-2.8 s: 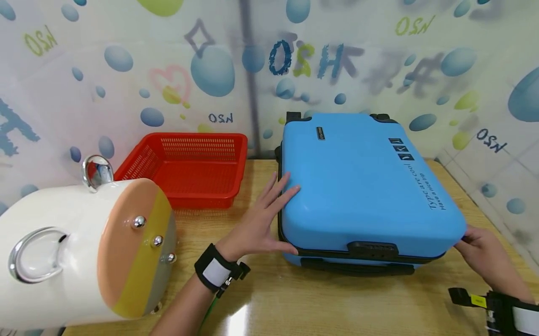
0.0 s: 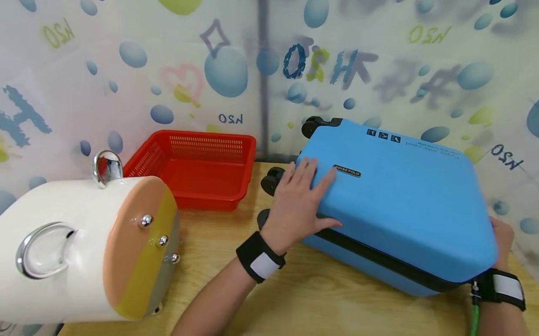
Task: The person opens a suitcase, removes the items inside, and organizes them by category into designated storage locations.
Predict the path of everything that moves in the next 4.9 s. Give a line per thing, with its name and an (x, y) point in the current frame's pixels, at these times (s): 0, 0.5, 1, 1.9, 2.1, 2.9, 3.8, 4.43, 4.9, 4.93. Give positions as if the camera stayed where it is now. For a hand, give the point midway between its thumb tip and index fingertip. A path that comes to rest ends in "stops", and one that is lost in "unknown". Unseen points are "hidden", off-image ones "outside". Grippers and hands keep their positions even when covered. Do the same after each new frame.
blue hard-shell suitcase: (392, 201) (394, 199) (391, 184) (389, 181) (388, 180) (388, 181) (383, 186) (356, 188) (363, 187) (363, 187)
left hand: (347, 200) (339, 193) (353, 192) (354, 192) (357, 194) (343, 173) (351, 208) (354, 219) (367, 218) (368, 218)

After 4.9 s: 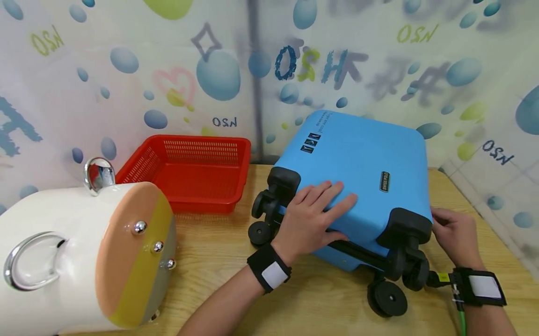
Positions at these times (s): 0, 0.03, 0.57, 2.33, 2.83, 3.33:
left hand: (359, 217) (360, 217) (378, 216) (369, 211) stops
right hand: (430, 211) (431, 212) (439, 226) (441, 258) (439, 262) (412, 262)

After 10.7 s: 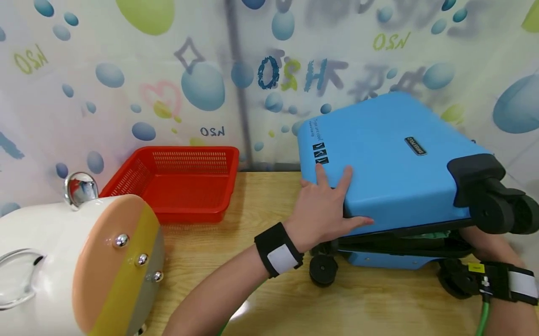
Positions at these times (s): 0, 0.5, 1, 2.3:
blue hard-shell suitcase: (394, 187) (389, 183) (381, 186) (348, 195)
left hand: (366, 193) (341, 188) (321, 188) (251, 187)

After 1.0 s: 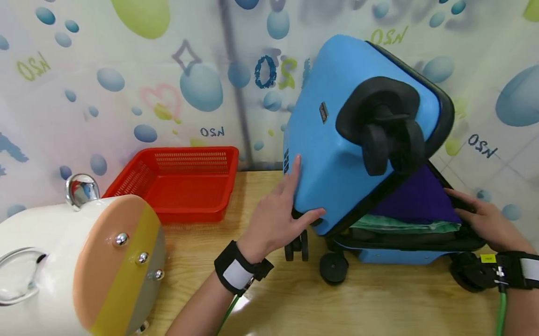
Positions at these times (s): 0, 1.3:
blue hard-shell suitcase: (379, 182) (347, 192)
left hand: (316, 185) (246, 185)
right hand: (456, 194) (478, 197)

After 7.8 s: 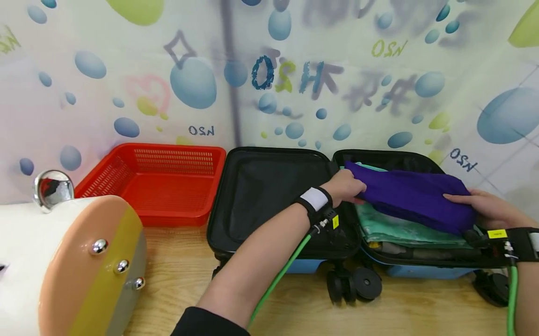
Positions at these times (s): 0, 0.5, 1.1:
folded purple cloth: (410, 196) (358, 170) (246, 152)
left hand: (368, 190) (307, 167) (194, 149)
right hand: (443, 192) (397, 161) (285, 136)

